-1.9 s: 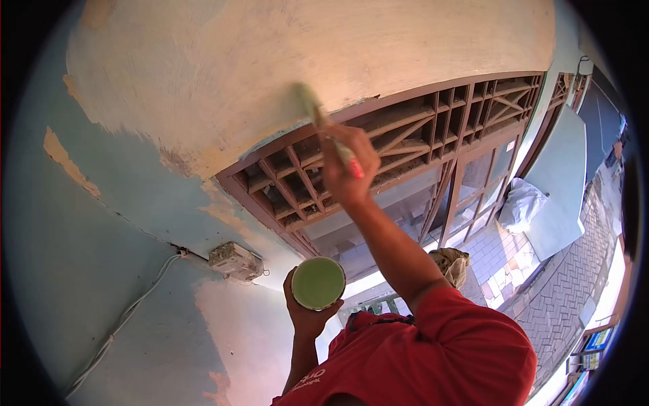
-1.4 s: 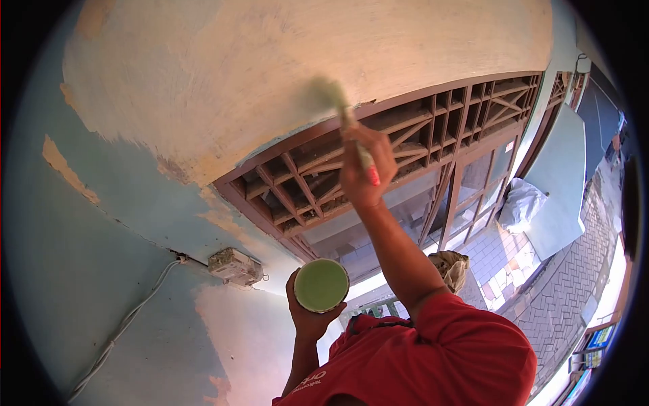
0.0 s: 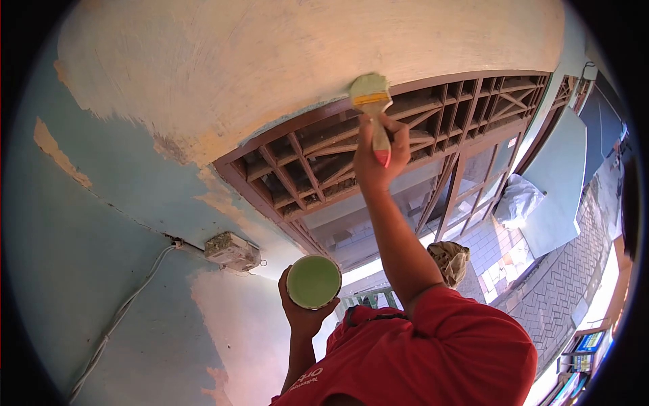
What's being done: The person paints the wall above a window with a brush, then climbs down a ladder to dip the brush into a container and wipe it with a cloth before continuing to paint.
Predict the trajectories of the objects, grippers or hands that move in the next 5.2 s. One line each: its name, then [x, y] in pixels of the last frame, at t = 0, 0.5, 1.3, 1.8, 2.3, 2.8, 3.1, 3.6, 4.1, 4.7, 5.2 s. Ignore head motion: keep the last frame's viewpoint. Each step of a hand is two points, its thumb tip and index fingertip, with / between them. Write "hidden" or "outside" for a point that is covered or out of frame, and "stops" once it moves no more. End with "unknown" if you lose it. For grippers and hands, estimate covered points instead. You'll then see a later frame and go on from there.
paintbrush with red-tipped handle: [374, 114] [387, 111] [363, 128] [289, 137] [297, 117] [272, 135] [246, 140] [343, 97] [272, 97] [204, 134] outside
can of green paint: [313, 282] [314, 283] [315, 283] [316, 286] [320, 285] [325, 282] [327, 282] [317, 284] [323, 277] [326, 273] [307, 280]
right hand: [366, 118]/[379, 120] [380, 114]/[391, 117] [359, 138]/[373, 135] [280, 148]/[293, 143] [307, 127]/[308, 118] [270, 146]/[270, 142] [257, 148]/[254, 146] [341, 104]/[342, 104] [275, 104]/[275, 95] [216, 152]/[202, 144] outside

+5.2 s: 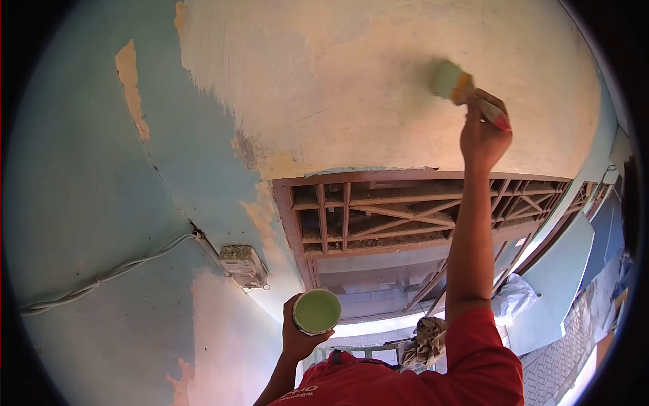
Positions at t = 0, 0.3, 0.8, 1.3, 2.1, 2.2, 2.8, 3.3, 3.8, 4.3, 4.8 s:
paintbrush with red-tipped handle: [469, 92] [370, 92] [408, 121] [280, 163] [350, 200] [329, 203] [355, 191] [364, 188] [361, 191] [446, 187] [303, 188]
can of green paint: [316, 312] [323, 311] [324, 318] [327, 317] [320, 316] [326, 315] [327, 313] [326, 316] [330, 315] [318, 321] [321, 319]
left hand: [334, 332]/[302, 296] [341, 332]/[309, 296] [344, 341]/[309, 301] [347, 338]/[313, 301] [339, 338]/[305, 298] [345, 338]/[311, 298] [344, 335]/[314, 295] [343, 338]/[310, 299] [346, 337]/[317, 297] [337, 343]/[302, 305] unknown
right hand: [471, 96]/[473, 94] [362, 111]/[359, 92] [412, 128]/[411, 121] [278, 184]/[270, 174] [357, 215]/[351, 207] [342, 223]/[331, 215] [373, 207]/[361, 200] [374, 204]/[362, 197] [375, 207]/[362, 198] [436, 193]/[446, 190] [299, 202]/[306, 195]

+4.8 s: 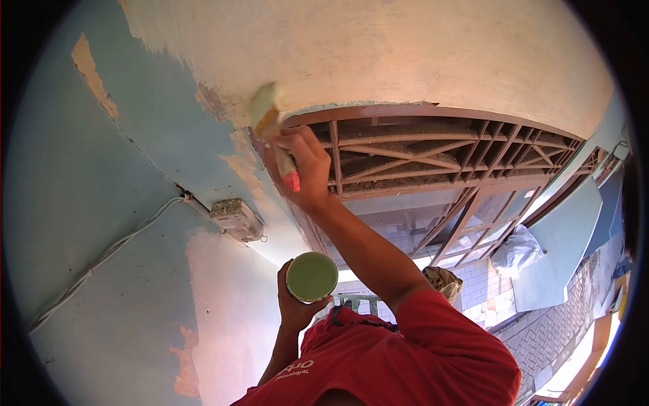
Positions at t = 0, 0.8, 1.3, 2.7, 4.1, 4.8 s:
paintbrush with red-tipped handle: [273, 133] [302, 123] [371, 101] [352, 121] [383, 239] [359, 281]
can of green paint: [312, 275] [318, 270] [312, 272] [319, 269] [321, 261] [340, 260]
right hand: [271, 148]/[276, 139] [299, 139]/[298, 133] [378, 119]/[378, 111] [352, 138]/[350, 124] [406, 248]/[403, 241] [361, 293]/[359, 279]

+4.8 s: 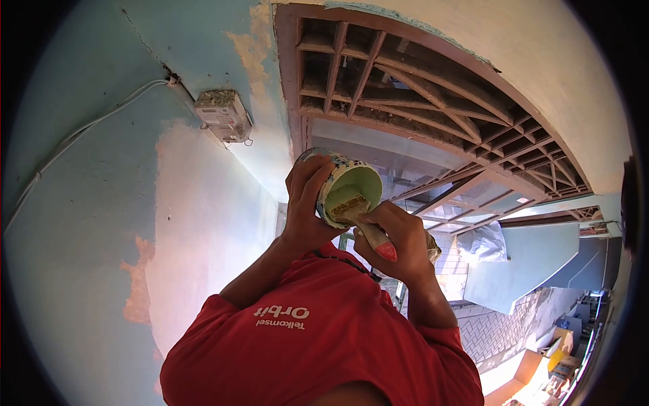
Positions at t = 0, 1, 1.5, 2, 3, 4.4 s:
paintbrush with red-tipped handle: [363, 221] [373, 238] [384, 245] [376, 238] [378, 235] [385, 188]
can of green paint: [345, 189] [347, 215] [360, 220] [354, 216] [353, 218] [337, 192]
left hand: [359, 219]/[331, 166] [347, 240]/[343, 188] [355, 242]/[355, 193] [349, 238]/[349, 191] [353, 240]/[349, 190] [347, 223]/[326, 162]
right hand: [360, 236]/[365, 219] [363, 255]/[372, 236] [373, 262]/[384, 247] [368, 255]/[376, 240] [374, 246]/[386, 243] [413, 201]/[404, 188]

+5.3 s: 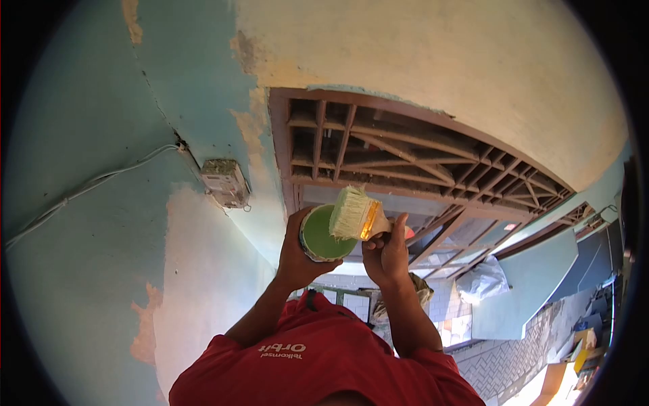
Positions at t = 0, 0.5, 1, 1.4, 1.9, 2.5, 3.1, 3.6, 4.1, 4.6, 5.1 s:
paintbrush with red-tipped handle: [372, 220] [339, 213] [343, 214] [347, 211] [345, 208] [370, 200] [366, 199] [403, 282] [433, 327] [421, 343] [436, 355]
can of green paint: [328, 234] [304, 223] [302, 225] [308, 223] [309, 216] [314, 212] [320, 208] [382, 270] [428, 312] [419, 330] [434, 331]
left hand: [341, 263]/[316, 211] [325, 252]/[287, 199] [321, 256]/[286, 206] [327, 254]/[292, 203] [327, 248]/[295, 193] [333, 245]/[302, 186] [335, 244]/[306, 181] [376, 295]/[389, 244] [413, 326]/[443, 295] [403, 340]/[436, 315] [407, 314]/[419, 281]
right hand: [405, 214]/[382, 220] [357, 210]/[357, 205] [356, 211]/[359, 210] [365, 204]/[364, 214] [386, 200]/[375, 194] [415, 194]/[407, 192] [393, 196]/[399, 198] [420, 282]/[420, 288] [447, 330]/[438, 320] [433, 342]/[427, 333] [442, 352]/[439, 347]

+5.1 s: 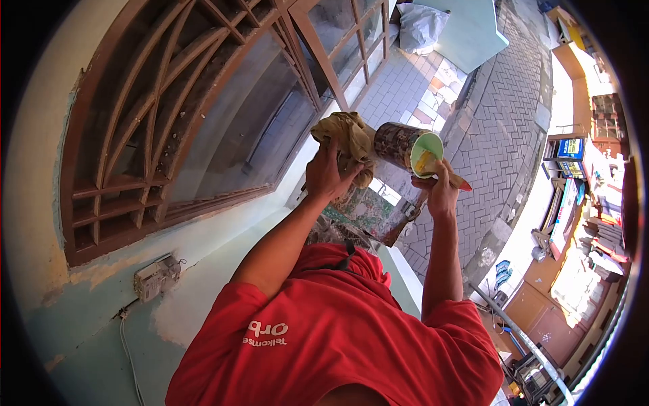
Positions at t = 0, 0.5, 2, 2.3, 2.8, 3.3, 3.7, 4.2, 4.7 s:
paintbrush with red-tipped handle: [439, 168] [435, 151] [431, 157] [430, 157] stops
can of green paint: [409, 148] [421, 130] [419, 139] [418, 138] [416, 136] stops
crumpled tan cloth: [346, 141] [344, 148] [346, 152] [342, 153] [336, 157] stops
left hand: [360, 165]/[329, 127] [355, 169]/[334, 129] [354, 175]/[340, 136] [350, 180]/[339, 141] [340, 183]/[334, 149] stops
right hand: [440, 163]/[433, 155] [436, 143]/[430, 139] [430, 151]/[430, 145] [430, 150]/[430, 146] [429, 149]/[431, 143] stops

